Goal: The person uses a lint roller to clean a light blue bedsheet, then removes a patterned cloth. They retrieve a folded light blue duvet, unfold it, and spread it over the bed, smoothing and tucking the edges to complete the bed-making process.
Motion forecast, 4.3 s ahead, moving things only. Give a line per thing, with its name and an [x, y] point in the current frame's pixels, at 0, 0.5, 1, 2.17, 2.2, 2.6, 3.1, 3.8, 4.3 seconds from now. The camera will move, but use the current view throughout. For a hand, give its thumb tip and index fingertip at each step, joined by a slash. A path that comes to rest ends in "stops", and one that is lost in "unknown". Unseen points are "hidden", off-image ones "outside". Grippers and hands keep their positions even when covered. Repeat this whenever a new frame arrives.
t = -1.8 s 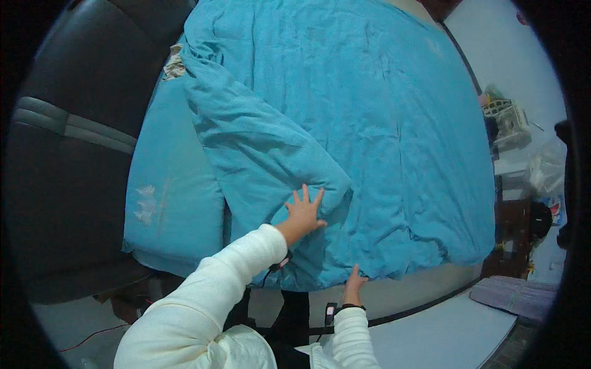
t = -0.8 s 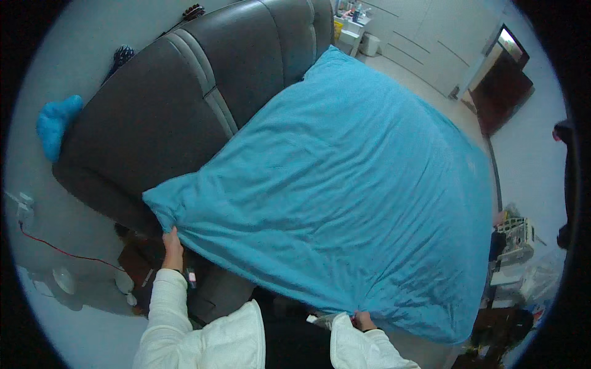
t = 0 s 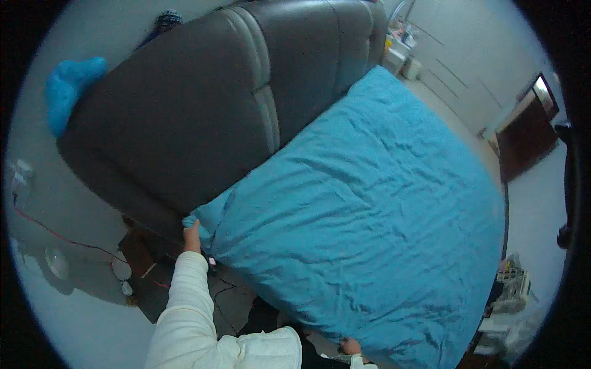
light blue duvet: [365, 217] [380, 237] [376, 256] hidden hidden [503, 343] [501, 343] [495, 366] [511, 307]
left hand: [198, 218]/[195, 223] [154, 225]/[150, 231] [145, 249]/[139, 244] [318, 334]/[318, 329] [320, 337]/[319, 332] [380, 348]/[380, 341] [340, 333]/[341, 322] [331, 362]/[340, 346] [364, 345]/[363, 335]
right hand: [338, 343]/[343, 342] [334, 330]/[338, 332] [313, 364]/[314, 362] outside outside outside outside outside outside

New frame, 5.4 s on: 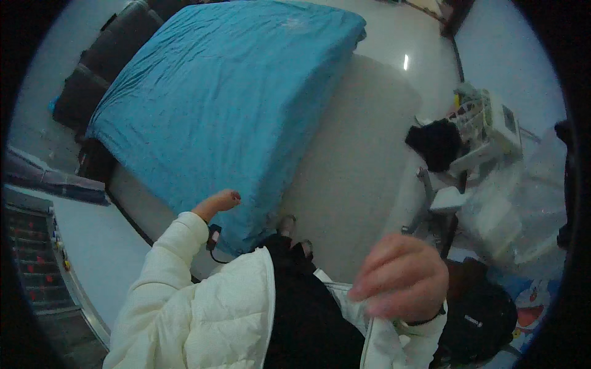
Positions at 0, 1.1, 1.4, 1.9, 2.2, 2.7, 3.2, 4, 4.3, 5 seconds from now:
light blue duvet: [226, 106] [226, 106] [226, 106] [134, 313] [98, 322] [23, 261] hidden hidden hidden hidden
left hand: [240, 202]/[240, 199] [235, 210]/[235, 199] [235, 265]/[227, 248] [283, 347]/[270, 343] [269, 366]/[263, 368] outside [358, 346]/[362, 317] [427, 209]/[415, 217] [434, 186]/[412, 181] [433, 51]/[404, 53]
right hand: [382, 309]/[366, 302] [311, 227]/[310, 223] [305, 239]/[296, 227] [312, 281]/[298, 277] [307, 295]/[306, 289] [362, 288]/[345, 283] [441, 146]/[418, 135] [441, 91]/[432, 97] [444, 112]/[437, 117] [404, 14]/[394, 4]

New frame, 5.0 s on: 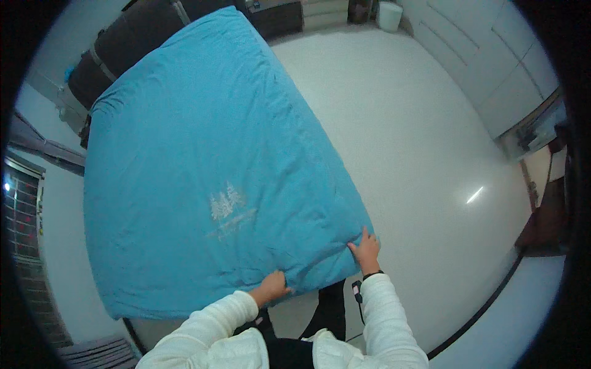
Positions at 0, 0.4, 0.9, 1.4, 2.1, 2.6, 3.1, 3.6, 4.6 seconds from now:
light blue duvet: [212, 166] [231, 168] [221, 166] [199, 102] [199, 102] [199, 102] [199, 102] [199, 102] [204, 69]
left hand: [291, 292]/[282, 275] [327, 243]/[309, 237] [340, 273]/[335, 260] [317, 250]/[310, 253] [309, 186]/[306, 196] [300, 125]/[295, 133] [305, 127]/[296, 132] [311, 122]/[286, 122] [306, 109]/[299, 114]
right hand: [352, 246]/[367, 229] [342, 249]/[346, 241] [362, 255]/[369, 250] [440, 210]/[438, 211] [413, 136]/[409, 134] [400, 90]/[403, 92] [340, 58]/[332, 57] [292, 58]/[278, 63] [269, 48]/[264, 53]

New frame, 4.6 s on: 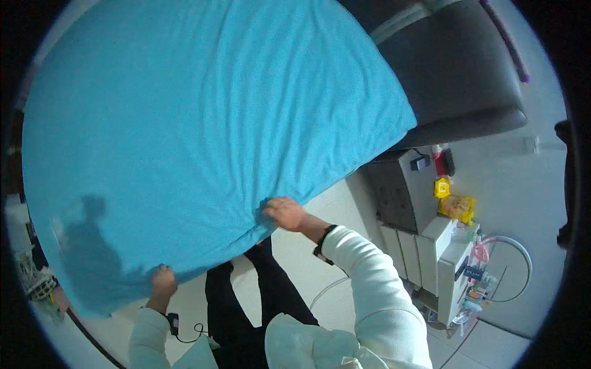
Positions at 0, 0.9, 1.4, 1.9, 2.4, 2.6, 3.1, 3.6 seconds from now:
light blue duvet: [203, 129] [259, 78] [273, 68] [277, 55] [254, 77] [243, 83] [206, 84] [226, 91]
left hand: [174, 280]/[170, 271] [259, 237]/[261, 223] [339, 207]/[332, 181] [329, 194]/[332, 184] [337, 209]/[341, 197] [296, 177]/[293, 162] [296, 248]/[290, 245] [269, 265]/[262, 257]
right hand: [275, 220]/[267, 212] [323, 194]/[324, 194] [388, 121]/[397, 105] [419, 123]/[413, 112] [400, 136]/[398, 129] [353, 119]/[349, 106] [392, 123]/[390, 112] [380, 176]/[382, 164]

